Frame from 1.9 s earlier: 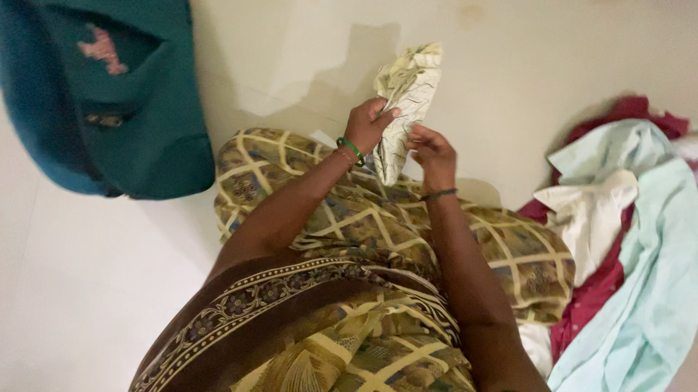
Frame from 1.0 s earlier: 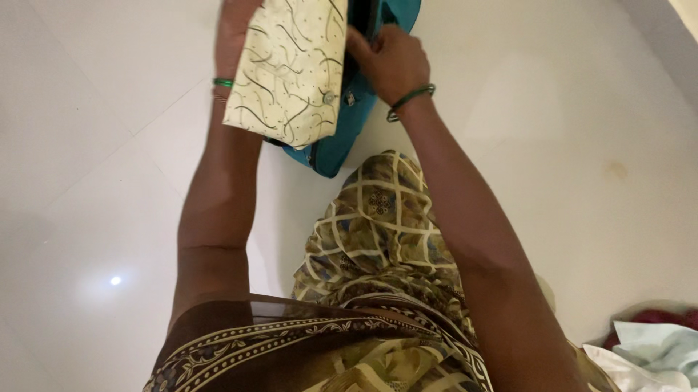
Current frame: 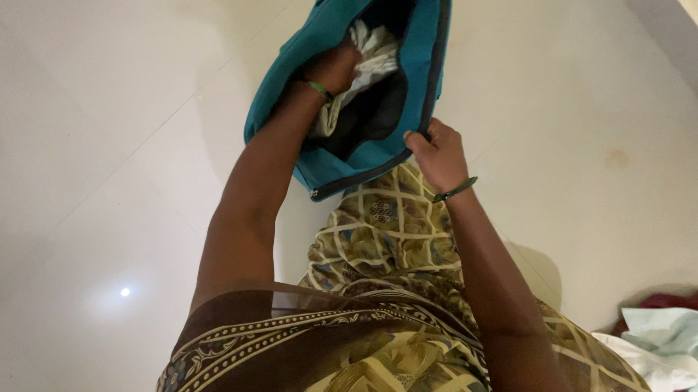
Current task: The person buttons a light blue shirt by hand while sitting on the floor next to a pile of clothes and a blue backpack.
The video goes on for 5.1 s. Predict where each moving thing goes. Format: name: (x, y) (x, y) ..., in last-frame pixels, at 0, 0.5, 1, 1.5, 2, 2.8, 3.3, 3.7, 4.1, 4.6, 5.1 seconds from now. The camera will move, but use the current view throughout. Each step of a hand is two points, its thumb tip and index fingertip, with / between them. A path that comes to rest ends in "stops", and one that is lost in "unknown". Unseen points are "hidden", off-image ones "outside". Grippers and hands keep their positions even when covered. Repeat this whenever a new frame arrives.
folded cream patterned shirt: (358, 71) (359, 83) (360, 74) (355, 69) (347, 69) (343, 60) (416, 112) hidden hidden hidden hidden
teal zippered bag: (349, 93) (355, 87) (357, 79) (355, 75) (351, 79) (353, 85) (393, 107) stops
left hand: (361, 72)/(356, 65) (347, 66)/(338, 76) (338, 52)/(334, 60) (347, 108)/(331, 51) (339, 126)/(326, 71) (337, 115)/(321, 90) (472, 189)/(451, 179) (486, 236)/(493, 218) (477, 258)/(506, 212) (484, 267)/(505, 215) (480, 266)/(502, 216)
right hand: (410, 132)/(420, 147) (415, 134)/(417, 144) (414, 134)/(417, 145) (410, 128)/(412, 137) (403, 129)/(408, 140) (397, 123)/(410, 140) (517, 229)/(518, 223) (609, 326)/(610, 327) (634, 365)/(635, 366) outside outside

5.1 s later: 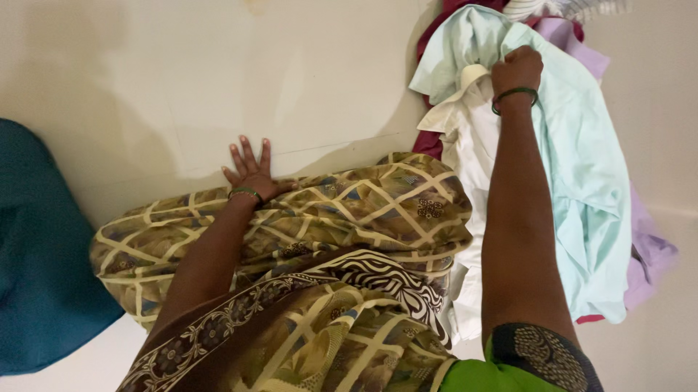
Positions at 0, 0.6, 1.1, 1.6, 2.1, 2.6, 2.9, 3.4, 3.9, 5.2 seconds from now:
light blue button-up shirt: (578, 169) (577, 153) (578, 178) (482, 99) (406, 91) (175, 95) (209, 125) (203, 146) (190, 143) (216, 141)
left hand: (297, 189)/(265, 141) (298, 185)/(271, 140) (300, 181)/(273, 137) (296, 148)/(278, 128) (337, 115)/(322, 75) outside (42, 152)/(54, 152) (25, 153)/(20, 153) (251, 189)/(250, 149) (245, 193)/(229, 152)
right hand: (498, 62)/(512, 60) (626, 35)/(625, 27) (583, 71)/(579, 55) (444, 103)/(435, 89) (355, 95)/(341, 79) (368, 40)/(357, 18) (365, 62)/(356, 40) (356, 91)/(361, 78) (257, 171)/(249, 160) (313, 150)/(313, 155)

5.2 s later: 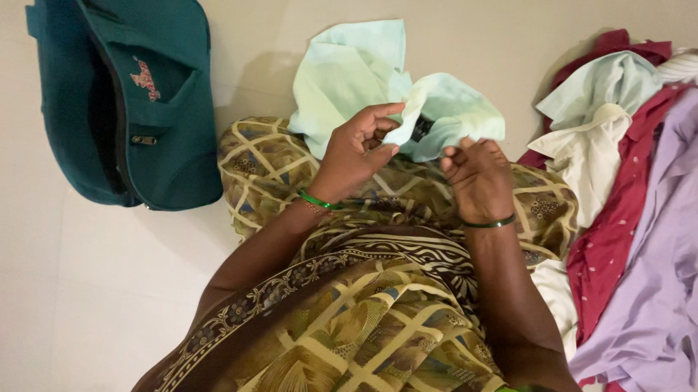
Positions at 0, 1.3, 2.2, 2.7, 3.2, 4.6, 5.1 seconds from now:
light blue button-up shirt: (376, 93) (359, 88) (361, 81) (364, 81) (370, 85) (382, 79) (389, 82)
left hand: (397, 151)/(402, 108) (402, 139)/(402, 113) (371, 100)/(372, 93) (372, 89)/(372, 84) (364, 68)/(366, 61) (383, 47)/(380, 42) (405, 63)/(402, 57)
right hand: (471, 137)/(472, 141) (403, 152)/(402, 138) (401, 145)/(407, 141) (401, 143)/(405, 140) (399, 144)/(404, 142) (420, 116)/(426, 112) (419, 130)/(429, 127)

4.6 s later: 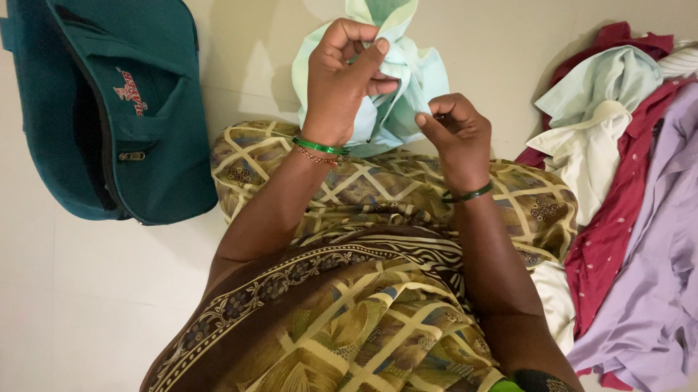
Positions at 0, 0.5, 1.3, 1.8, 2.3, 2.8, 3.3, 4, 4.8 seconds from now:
light blue button-up shirt: (382, 76) (389, 79) (375, 79) (372, 77) (437, 69) (396, 81) (376, 89) stops
left hand: (382, 43)/(379, 37) (405, 60)/(402, 53) (403, 111)/(411, 93) (403, 126)/(398, 122) (250, 90)/(253, 79) (290, 32)/(290, 32) (375, 109)/(374, 101) (393, 128)/(394, 120) (393, 131)/(392, 125)
right hand: (420, 113)/(427, 110) (420, 127)/(430, 125) (416, 123)/(413, 110) (414, 123)/(413, 119) (610, 119)/(598, 83) (519, 44)/(522, 45) (420, 109)/(424, 109) (404, 127)/(405, 125) (403, 131)/(405, 131)

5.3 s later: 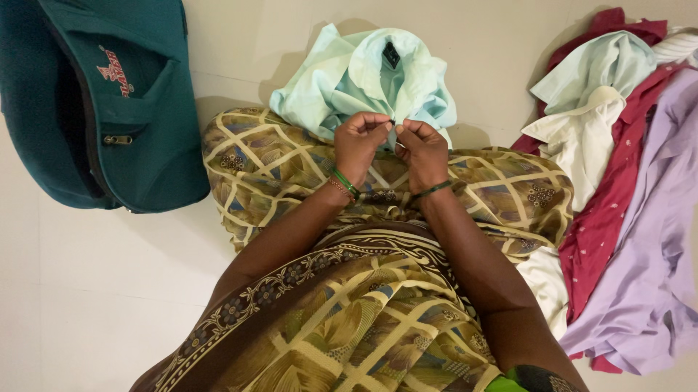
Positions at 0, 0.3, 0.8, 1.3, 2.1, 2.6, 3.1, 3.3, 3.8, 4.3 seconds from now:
left hand: (389, 125)/(388, 119) (387, 124)/(386, 118) (391, 126)/(392, 120) (387, 118)/(386, 118) (384, 116)/(377, 115) (383, 99)/(377, 91) (373, 93)/(371, 81) (380, 121)/(377, 115) (388, 128)/(387, 113) (381, 125)/(377, 121)
right hand: (401, 127)/(402, 124) (402, 131)/(399, 125) (394, 126)/(397, 124) (387, 125)/(399, 122) (397, 118)/(396, 117) (396, 131)/(403, 112) (413, 119)/(413, 117) (415, 117)/(415, 114) (416, 119)/(415, 121) (408, 128)/(410, 127)

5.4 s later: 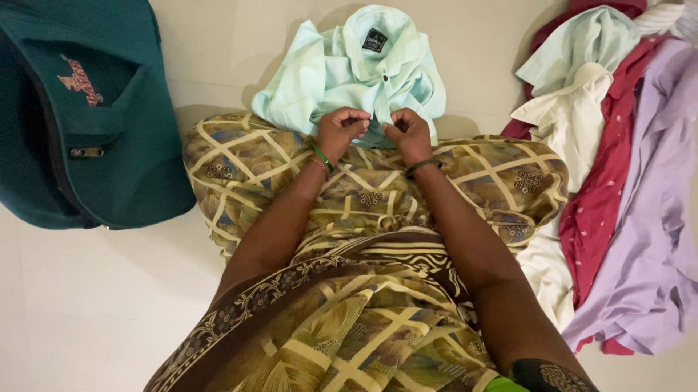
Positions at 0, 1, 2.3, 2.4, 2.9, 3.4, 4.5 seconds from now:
right hand: (384, 125)/(390, 124) (387, 119)/(394, 116) (378, 122)/(378, 119) stops

